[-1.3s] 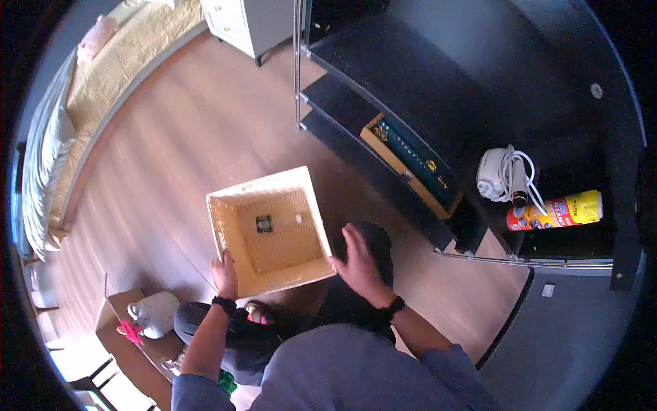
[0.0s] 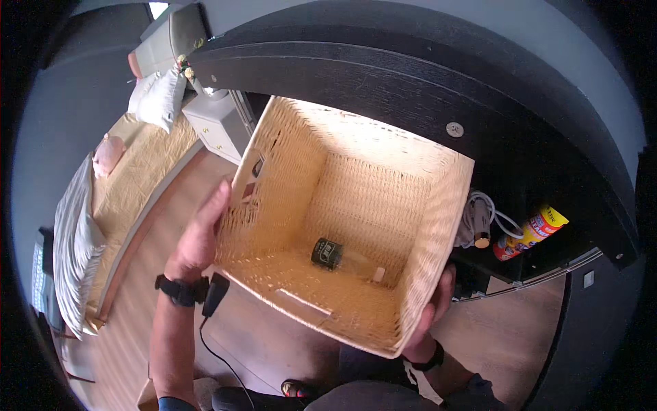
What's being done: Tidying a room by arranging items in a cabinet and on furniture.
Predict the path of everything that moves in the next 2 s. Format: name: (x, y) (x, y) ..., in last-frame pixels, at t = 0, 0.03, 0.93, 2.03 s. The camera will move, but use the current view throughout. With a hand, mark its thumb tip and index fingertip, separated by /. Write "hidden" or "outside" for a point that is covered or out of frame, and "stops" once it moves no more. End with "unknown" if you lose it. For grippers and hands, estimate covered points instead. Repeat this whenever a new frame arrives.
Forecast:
woven wicker basket: (344, 224) (342, 222) (336, 152) (358, 136)
left hand: (213, 180)/(248, 182) (215, 173)/(250, 177) (244, 222)/(231, 192) outside
right hand: (382, 336)/(420, 281) (396, 326)/(429, 272) (392, 131)/(405, 133) (391, 178)/(410, 165)

